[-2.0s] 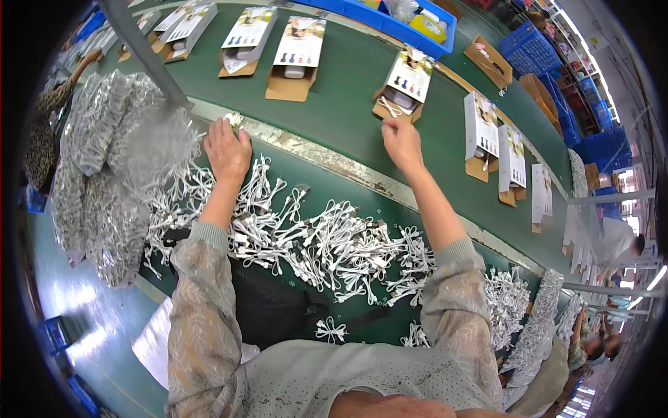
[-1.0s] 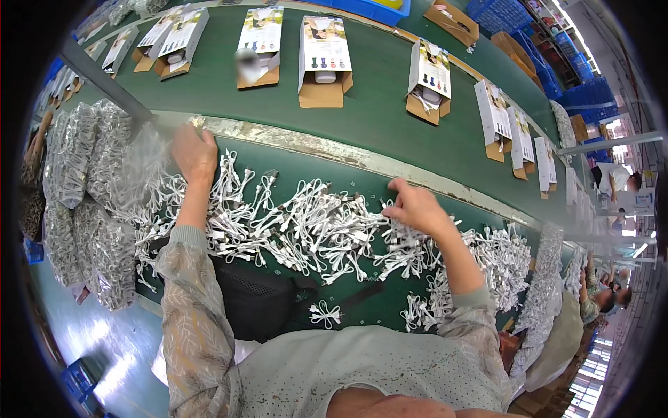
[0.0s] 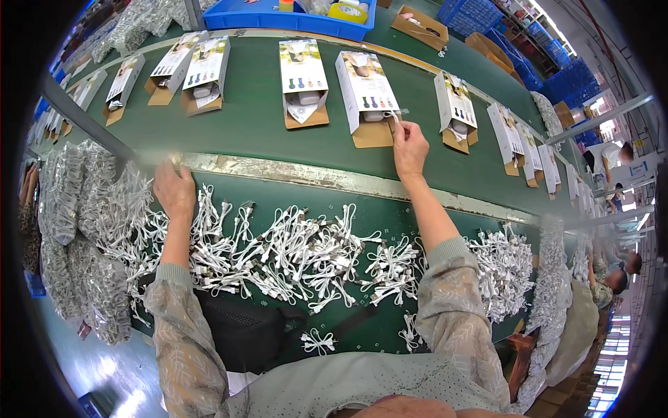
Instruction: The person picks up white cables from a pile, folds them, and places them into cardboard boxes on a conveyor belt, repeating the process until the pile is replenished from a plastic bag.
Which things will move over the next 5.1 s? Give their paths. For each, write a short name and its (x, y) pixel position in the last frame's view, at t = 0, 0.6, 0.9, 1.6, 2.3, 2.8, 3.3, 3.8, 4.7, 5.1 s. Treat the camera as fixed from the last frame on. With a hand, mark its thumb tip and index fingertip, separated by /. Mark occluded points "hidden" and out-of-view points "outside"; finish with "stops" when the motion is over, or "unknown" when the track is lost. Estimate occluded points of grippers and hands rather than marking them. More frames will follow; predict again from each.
folded white cable: (395, 114) (406, 139) (406, 139) (406, 139) hidden hidden hidden hidden hidden hidden
folded white cable: (367, 239) (367, 239) (367, 232) (413, 138) hidden hidden hidden hidden hidden hidden
folded white cable: hidden hidden hidden hidden (391, 153) (403, 126) hidden hidden hidden hidden
folded white cable: hidden hidden hidden (351, 227) (337, 184) (342, 94) (370, 100) (370, 100) hidden hidden
folded white cable: hidden hidden hidden hidden hidden hidden (426, 229) (413, 215) (430, 139) (430, 139)
folded white cable: hidden hidden hidden hidden hidden hidden hidden (323, 210) (293, 213) (292, 198)
left hand: (180, 166)/(169, 161) (177, 163)/(169, 165) (178, 160)/(170, 164) (336, 228)/(326, 229) (331, 183)/(321, 189) (333, 102)/(323, 103) (391, 239)/(394, 206) (330, 213)/(320, 216) (296, 218)/(295, 209) (277, 204)/(274, 203)
right hand: (400, 125)/(401, 126) (399, 165)/(401, 158) (384, 237)/(388, 231) (407, 145)/(412, 139) (405, 162)/(406, 167) (412, 125)/(418, 128) (418, 249)/(427, 229) (402, 204)/(402, 209) (389, 162)/(387, 148) (368, 234)/(368, 228)

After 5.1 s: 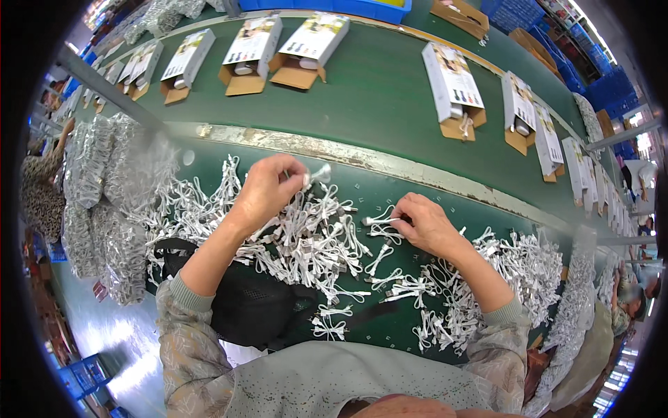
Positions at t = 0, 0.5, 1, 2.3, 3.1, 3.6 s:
folded white cable: (317, 176) (320, 68) (362, 72) hidden hidden hidden
folded white cable: (381, 222) (370, 110) (351, 134) (430, 103) (471, 122) hidden
folded white cable: hidden hidden hidden (317, 80) (369, 91) (369, 91)
folded white cable: hidden hidden hidden hidden (319, 207) (285, 149)
folded white cable: hidden hidden hidden hidden (338, 206) (331, 183)
left hand: (302, 180)/(299, 179) (313, 74)/(313, 72) (333, 138)/(337, 131) (315, 102)/(314, 98) (301, 205)/(316, 199) (273, 161)/(279, 163)
right hand: (397, 221)/(398, 214) (381, 116)/(379, 119) (363, 138)/(363, 129) (437, 113)/(438, 115) (352, 212)/(344, 199) (357, 172)/(355, 177)

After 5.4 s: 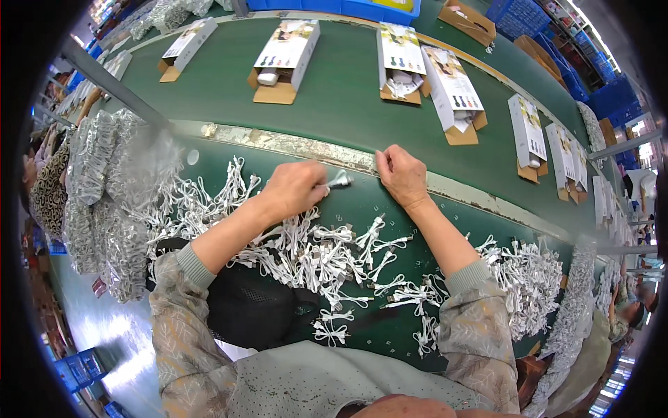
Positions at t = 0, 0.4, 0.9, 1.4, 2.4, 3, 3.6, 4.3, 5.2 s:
folded white cable: (337, 182) (311, 87) (560, 171) (560, 171) (560, 171) (560, 171) (560, 171) (560, 171) hidden
bunch of white cables: (318, 256) (318, 256) (318, 256) (371, 280) (355, 281) hidden hidden hidden hidden
folded white cable: hidden hidden hidden hidden hidden (350, 223) (377, 122) (439, 93) hidden
left hand: (323, 187)/(318, 184) (312, 100)/(306, 101) (276, 215)/(273, 174) (350, 269)/(361, 257) (340, 283)/(353, 268) (327, 240)/(328, 229) (362, 117)/(359, 116) (435, 101)/(434, 99) (362, 233)/(367, 216)

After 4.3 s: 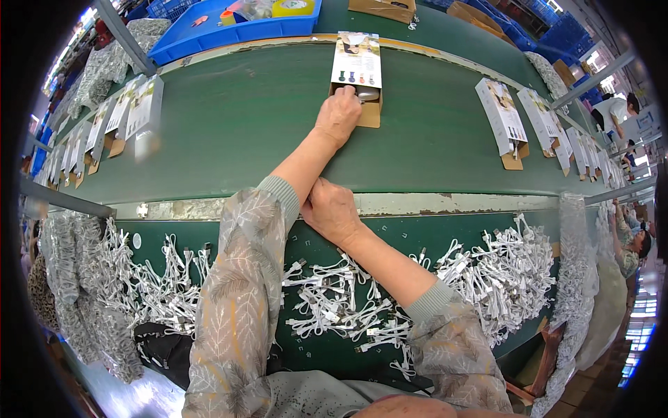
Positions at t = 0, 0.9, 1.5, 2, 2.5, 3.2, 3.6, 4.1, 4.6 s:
folded white cable: hidden (313, 285) (253, 241) (222, 192) (226, 114) (283, 107) (283, 107) (283, 107) hidden
folded white cable: hidden hidden (322, 266) (304, 121) (339, 108) hidden hidden hidden hidden
folded white cable: hidden hidden hidden hidden hidden (330, 269) (288, 228) (215, 146) hidden
folded white cable: hidden hidden hidden hidden hidden (357, 277) (338, 230) (301, 109) (336, 113)
left hand: (350, 107)/(350, 105) (301, 280)/(300, 262) (258, 234)/(261, 237) (226, 205)/(229, 200) (227, 124)/(225, 125) (316, 272)/(315, 261) (263, 245)/(263, 243) (206, 165)/(206, 168) (256, 178)/(270, 163)
right hand: (302, 195)/(308, 189) (298, 186)/(309, 188) (336, 264)/(341, 261) (307, 132)/(307, 124) (341, 103)/(342, 113) (370, 270)/(375, 261) (354, 235)/(354, 236) (301, 115)/(301, 116) (323, 134)/(328, 155)

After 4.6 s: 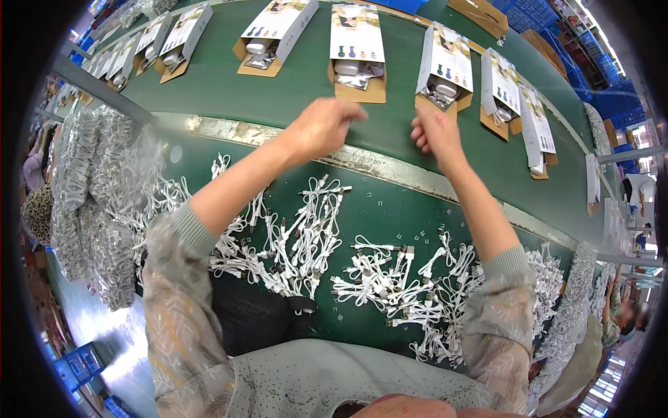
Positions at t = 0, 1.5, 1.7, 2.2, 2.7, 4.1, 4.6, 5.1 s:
folded white cable: hidden (286, 207) (279, 205) (273, 161) (274, 106) (274, 131) (271, 66) (316, 64)
folded white cable: hidden hidden (309, 201) (322, 156) (382, 74) hidden hidden hidden
folded white cable: hidden hidden hidden (314, 195) (314, 195) (342, 121) (379, 88) (379, 88)
left hand: (341, 124)/(359, 115) (268, 206)/(268, 195) (268, 207)/(265, 199) (262, 176)/(263, 177) (265, 123)/(263, 125) (262, 152)/(260, 158) (279, 72)/(275, 75) (304, 231)/(304, 210)
right hand: (416, 106)/(410, 128) (360, 108)/(354, 115) (330, 191)/(312, 183) (350, 162)/(344, 165) (385, 83)/(382, 89) (354, 136)/(353, 147) (351, 145)/(355, 153) (368, 215)/(370, 210)

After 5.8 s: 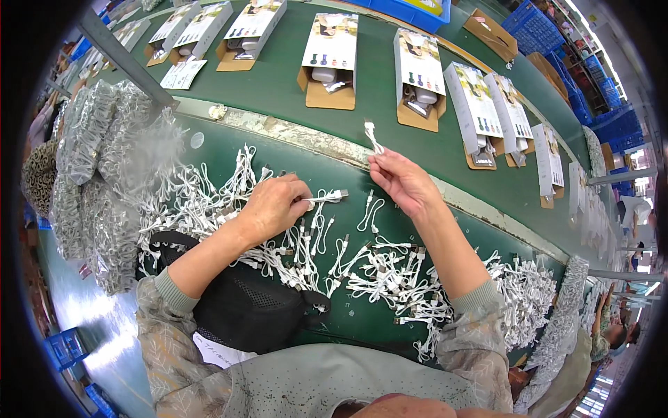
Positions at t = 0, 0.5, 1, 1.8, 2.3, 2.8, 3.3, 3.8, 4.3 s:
folded white cable: (373, 139) (385, 97) hidden hidden hidden hidden hidden hidden hidden
folded white cable: (325, 198) (316, 170) (304, 64) hidden hidden hidden hidden hidden hidden
folded white cable: (371, 212) (371, 212) (368, 210) (333, 106) (346, 80) (381, 85) hidden hidden hidden
folded white cable: hidden (321, 221) (321, 221) (319, 182) (261, 60) (298, 58) stops
bunch of white cables: hidden hidden (381, 274) (381, 274) (381, 274) (381, 274) (386, 271) (398, 262) (358, 234)
left hand: (306, 203)/(303, 200) (300, 177)/(297, 177) (303, 70)/(298, 66) (296, 190)/(290, 188) (261, 73)/(256, 79) (295, 102)/(293, 90) (355, 269)/(375, 241) (369, 260)/(385, 235) (344, 196)/(337, 195)
right hand: (380, 156)/(375, 152) (384, 108)/(379, 123) (385, 219)/(386, 209) (341, 124)/(337, 126) (350, 79)/(345, 89) (387, 84)/(375, 95) (408, 160)/(413, 176) unknown

